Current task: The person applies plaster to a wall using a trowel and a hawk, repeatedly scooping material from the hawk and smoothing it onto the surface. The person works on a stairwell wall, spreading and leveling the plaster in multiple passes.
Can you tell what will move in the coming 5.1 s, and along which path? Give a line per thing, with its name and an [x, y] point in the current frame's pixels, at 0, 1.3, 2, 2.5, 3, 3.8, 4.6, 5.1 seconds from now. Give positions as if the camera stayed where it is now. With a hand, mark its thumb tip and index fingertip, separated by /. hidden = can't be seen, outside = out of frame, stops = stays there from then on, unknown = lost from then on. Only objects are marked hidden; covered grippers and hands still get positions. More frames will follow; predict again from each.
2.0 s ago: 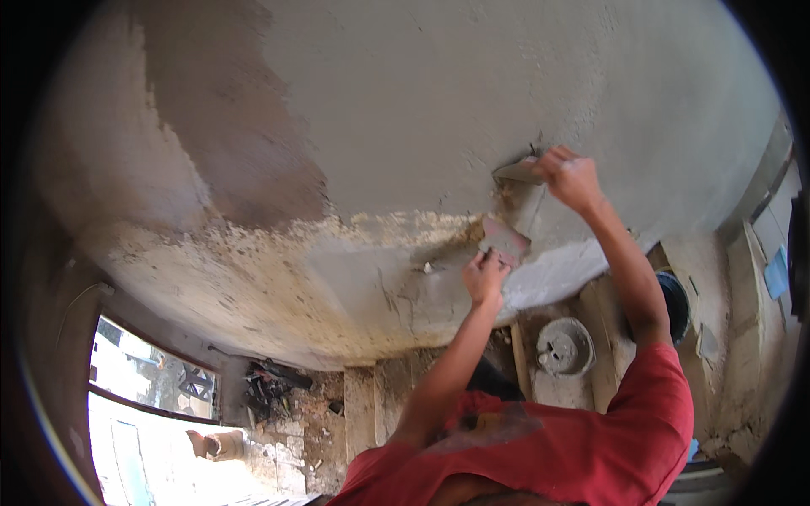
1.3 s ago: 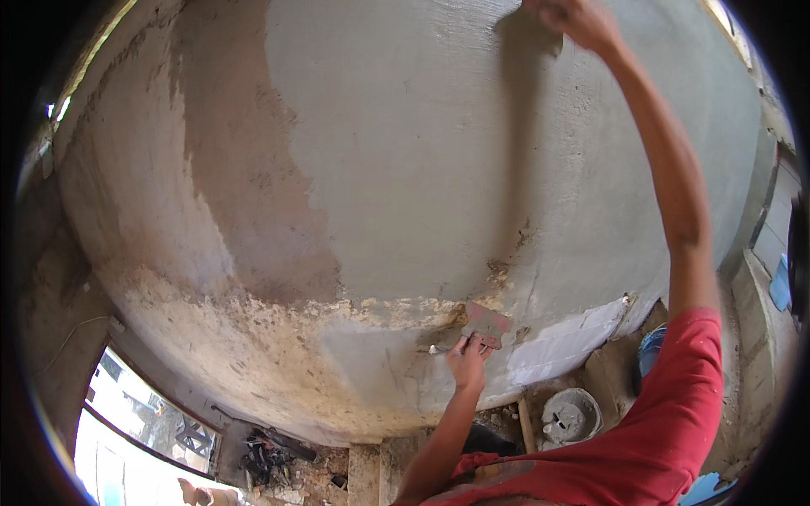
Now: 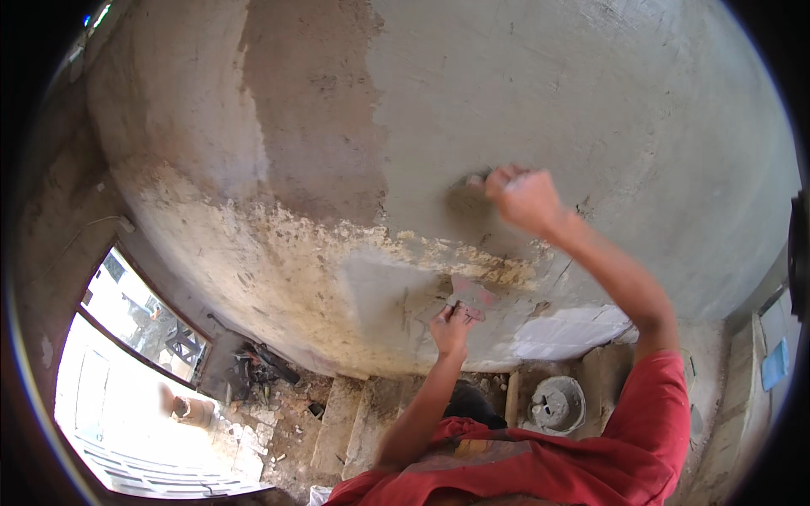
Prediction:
pink plaster-covered scraper (hawk): [468, 297] [485, 293] [510, 305] [500, 316] [521, 365] [546, 399] [543, 404] [565, 396]
thin grey plastering trowel blade: [478, 182] [535, 193] [572, 218] [586, 336] [582, 416] [560, 403] [556, 400] [582, 376]
left hand: [460, 304]/[466, 306] [477, 300]/[479, 300] [498, 309]/[502, 311] [487, 324]/[486, 322] [513, 363]/[513, 363] [546, 395]/[543, 397] [545, 401]/[545, 401] [560, 395]/[562, 395]
right hand: [500, 185]/[496, 181] [554, 199]/[547, 198] [576, 227]/[581, 227] [658, 230]/[660, 226] [589, 428]/[592, 421] [563, 408]/[565, 408] [565, 405]/[566, 403] [589, 392]/[590, 381]

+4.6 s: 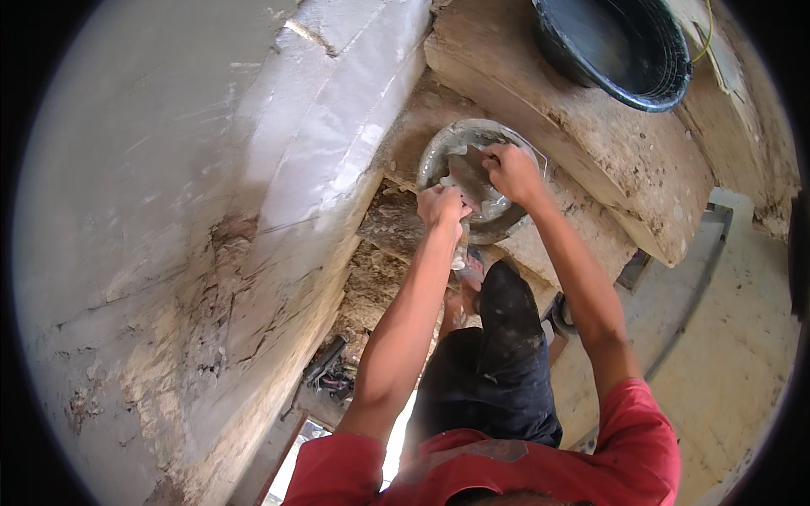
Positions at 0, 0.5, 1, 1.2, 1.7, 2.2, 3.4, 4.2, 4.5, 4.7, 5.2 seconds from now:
pink plaster-covered scraper (hawk): [461, 192] [472, 197] [464, 180] [473, 181] [310, 278] [115, 414] [118, 366] [142, 370] [160, 362] [173, 351] [171, 336]
thin grey plastering trowel blade: [470, 170] [455, 175] [555, 134] [579, 146] [530, 148] hidden hidden [112, 437] hidden hidden hidden
left hand: [457, 187]/[457, 183] [461, 206]/[465, 198] [456, 207]/[463, 199] [455, 209]/[460, 195] [320, 317]/[317, 287] [140, 431]/[127, 412] [155, 384]/[149, 375] [178, 387]/[168, 372] [189, 378]/[181, 364] [201, 367]/[193, 352] [199, 350]/[189, 336]
right hand: [490, 162]/[486, 154] [506, 188]/[484, 172] [609, 171]/[609, 146] [603, 168]/[604, 154] [570, 178]/[567, 157] unknown

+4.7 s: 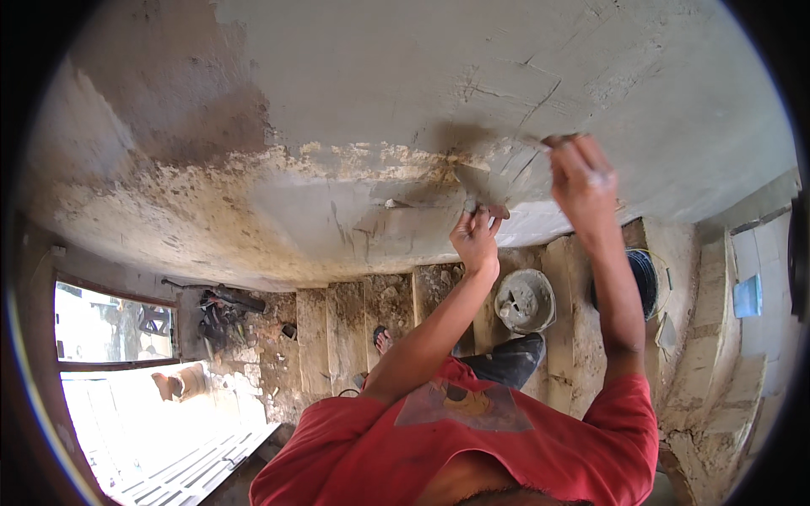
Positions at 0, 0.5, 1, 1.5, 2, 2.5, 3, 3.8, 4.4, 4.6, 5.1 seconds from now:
pink plaster-covered scraper (hawk): [481, 188] [482, 185] [491, 191] [472, 199] [468, 200] [457, 197] [460, 197] [436, 196] stops
thin grey plastering trowel blade: [529, 140] [570, 75] [512, 168] [487, 190] [509, 89] [470, 124] [479, 166] [441, 166] [452, 164] [438, 165] [434, 161]
left hand: [484, 208]/[484, 201] [483, 204]/[485, 197] [494, 209]/[495, 204] [477, 215]/[476, 206] [468, 219]/[469, 213] [460, 214]/[461, 207] [463, 213]/[466, 208] [439, 212]/[439, 206] stops
right hand: [559, 158]/[552, 146] [600, 88]/[593, 74] [545, 177]/[535, 166] [515, 208]/[502, 195] [555, 128]/[546, 112] [496, 143]/[485, 130] [505, 174]/[496, 170] [459, 171]/[456, 171] [472, 168]/[466, 168] [468, 168]/[462, 163] [469, 175]/[466, 169]

